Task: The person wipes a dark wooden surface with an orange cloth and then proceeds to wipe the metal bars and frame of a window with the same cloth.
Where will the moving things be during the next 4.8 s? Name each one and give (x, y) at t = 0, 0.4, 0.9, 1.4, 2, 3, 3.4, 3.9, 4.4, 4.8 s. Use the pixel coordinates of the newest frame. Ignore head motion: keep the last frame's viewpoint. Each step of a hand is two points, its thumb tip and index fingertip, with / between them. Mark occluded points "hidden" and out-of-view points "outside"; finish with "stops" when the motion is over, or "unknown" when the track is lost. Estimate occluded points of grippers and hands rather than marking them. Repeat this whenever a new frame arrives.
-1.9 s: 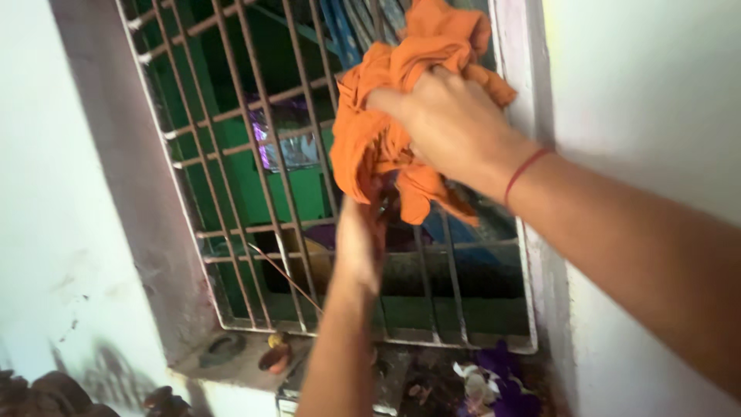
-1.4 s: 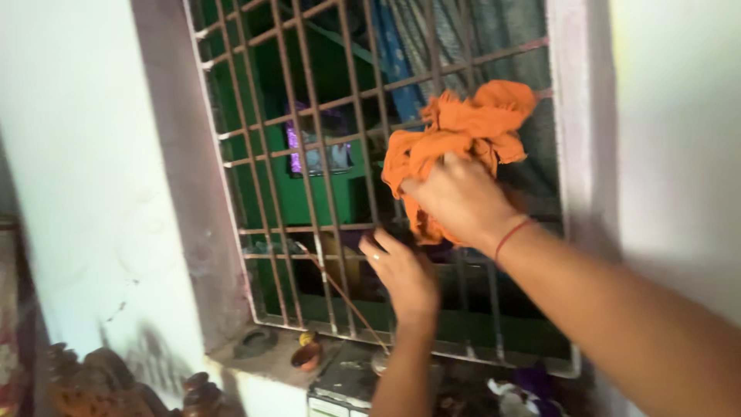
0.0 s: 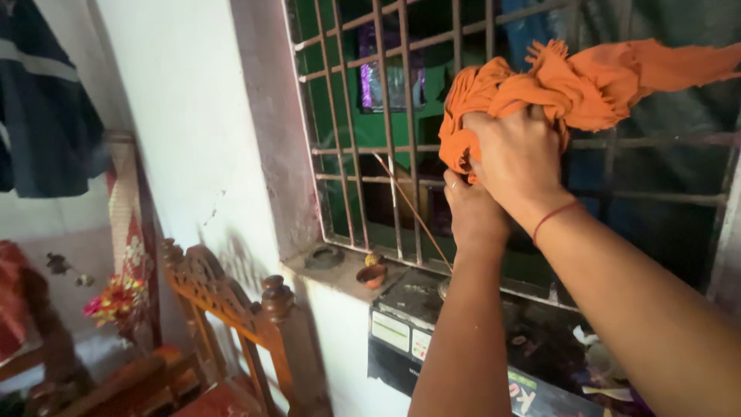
orange cloth: (533, 95) (546, 47) (534, 93) (541, 93) (543, 98) (522, 37) (548, 86) (540, 59) (542, 52) (540, 118)
left hand: (506, 185)/(478, 159) (492, 186)/(480, 173) (483, 193)/(478, 177) (485, 197)/(481, 159) (481, 200)/(478, 161) (490, 189)/(478, 166) (489, 187)/(479, 167) (488, 189)/(479, 167) (479, 205)/(483, 163) (496, 197)/(490, 166)
right hand: (478, 156)/(468, 127) (470, 72)/(476, 25) (471, 134)/(480, 94) (470, 133)/(469, 96) (473, 131)/(474, 94) (486, 10)/outside (479, 134)/(477, 100) (482, 104)/(479, 58) (508, 32)/outside (490, 145)/(480, 125)

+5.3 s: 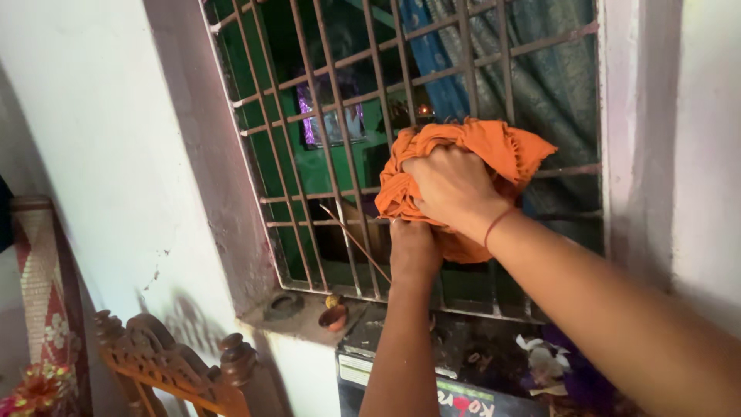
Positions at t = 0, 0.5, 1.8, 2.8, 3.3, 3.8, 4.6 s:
orange cloth: (457, 162) (458, 158) (460, 154) (454, 144) (467, 173) (478, 245) (476, 198)
left hand: (434, 231)/(434, 213) (440, 222)/(435, 225) (430, 245)/(422, 214) (431, 250)/(420, 212) (479, 316)/(457, 269) (499, 343)/(472, 282) (545, 274)/(518, 229)
right hand: (423, 191)/(417, 173) (430, 193)/(420, 179) (436, 179)/(426, 170) (429, 178)/(422, 158) (447, 216)/(427, 184) (450, 284)/(453, 276) (442, 237)/(447, 219)

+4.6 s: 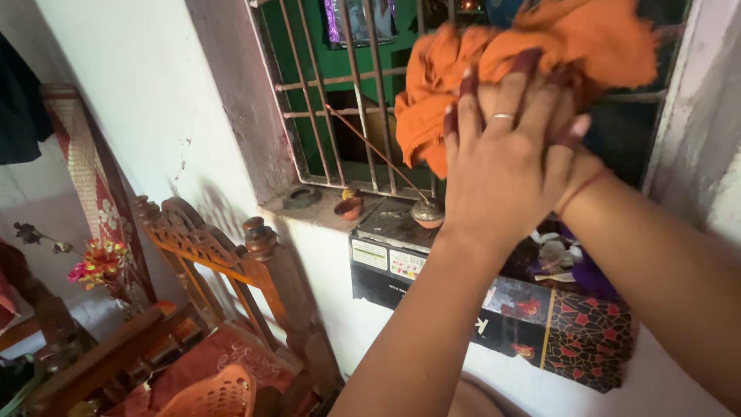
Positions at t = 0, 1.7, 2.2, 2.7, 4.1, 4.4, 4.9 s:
orange cloth: (509, 64) (506, 7) outside outside outside outside outside
left hand: (573, 139)/(553, 88) (493, 81)/(449, 34) outside outside (477, 13)/(459, 4) stops
right hand: (464, 110)/(472, 91) outside outside outside outside outside outside

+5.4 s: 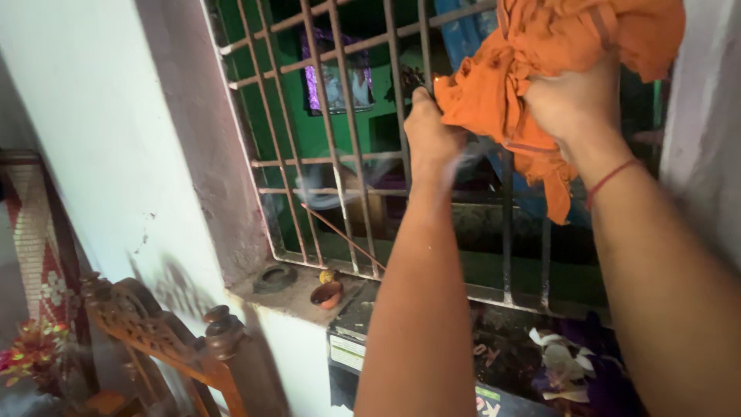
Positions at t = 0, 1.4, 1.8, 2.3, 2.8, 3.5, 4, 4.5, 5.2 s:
orange cloth: (544, 72) (514, 82) (508, 8) (533, 77) (542, 72) outside (576, 143) (577, 156) (573, 158)
left hand: (467, 101)/(439, 98) (471, 97)/(442, 92) (464, 93)/(445, 75) (420, 90)/(447, 107) (455, 100)/(440, 102) (468, 112)/(454, 88) (455, 115)/(440, 104) (454, 112)/(440, 101) (449, 116)/(436, 103)
right hand: (530, 71)/(543, 24) (442, 146)/(481, 68) (488, 56)/outside (525, 117)/(503, 115) (550, 99)/(524, 88) (562, 10)/outside (591, 161)/(558, 134) (590, 185)/(555, 148) (584, 184)/(550, 149)

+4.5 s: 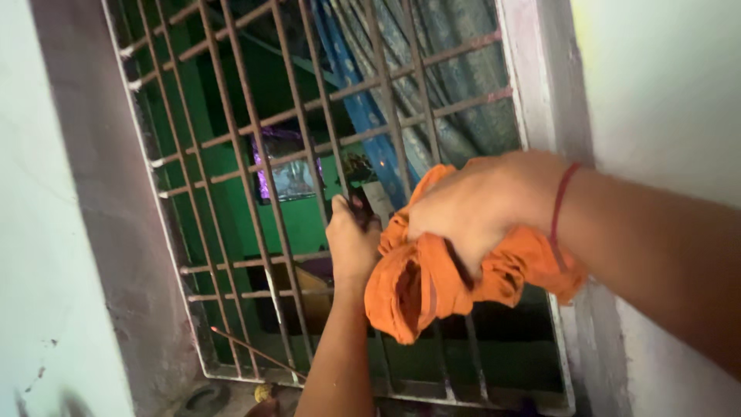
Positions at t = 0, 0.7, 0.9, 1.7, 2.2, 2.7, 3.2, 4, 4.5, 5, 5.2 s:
orange cloth: (463, 261) (464, 260) (471, 261) (421, 226) (393, 171) (371, 202) (399, 249) (395, 272) (415, 285) (410, 278) (400, 273)
left hand: (371, 216)/(357, 208) (368, 218)/(354, 209) (381, 211)/(355, 204) (371, 207)/(360, 200) (383, 219)/(372, 195) (363, 216)/(349, 193) (366, 239)/(330, 226) (398, 277)/(388, 262) (406, 299)/(403, 248) (418, 278)/(382, 236) (408, 271)/(365, 226)
right hand: (477, 288)/(446, 253) (476, 284)/(447, 252) (477, 287)/(446, 255) (431, 240)/(394, 213) (413, 169)/(365, 136) (408, 190)/(380, 157) (475, 176)/(466, 163) (487, 275)/(490, 252) (479, 274)/(486, 244) (470, 289)/(491, 244) (470, 283)/(487, 241)

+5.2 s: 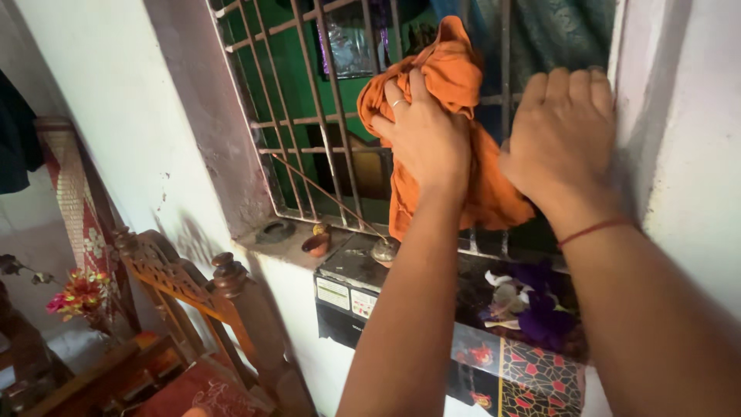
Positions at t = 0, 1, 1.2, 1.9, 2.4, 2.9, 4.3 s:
orange cloth: (442, 122) (450, 135) (444, 142) (443, 62) (447, 116) (462, 153) (464, 193)
left hand: (451, 120)/(413, 70) (452, 116)/(405, 85) (437, 115)/(396, 70) (431, 66)/(389, 32) (469, 160)/(430, 107) (488, 189)/(440, 146) (470, 221)/(459, 172)
right hand: (512, 138)/(540, 93) (507, 141)/(548, 94) (513, 139)/(544, 100) (513, 147)/(545, 94) (510, 129)/(544, 95) (531, 141)/(539, 98) (506, 147)/(533, 134)

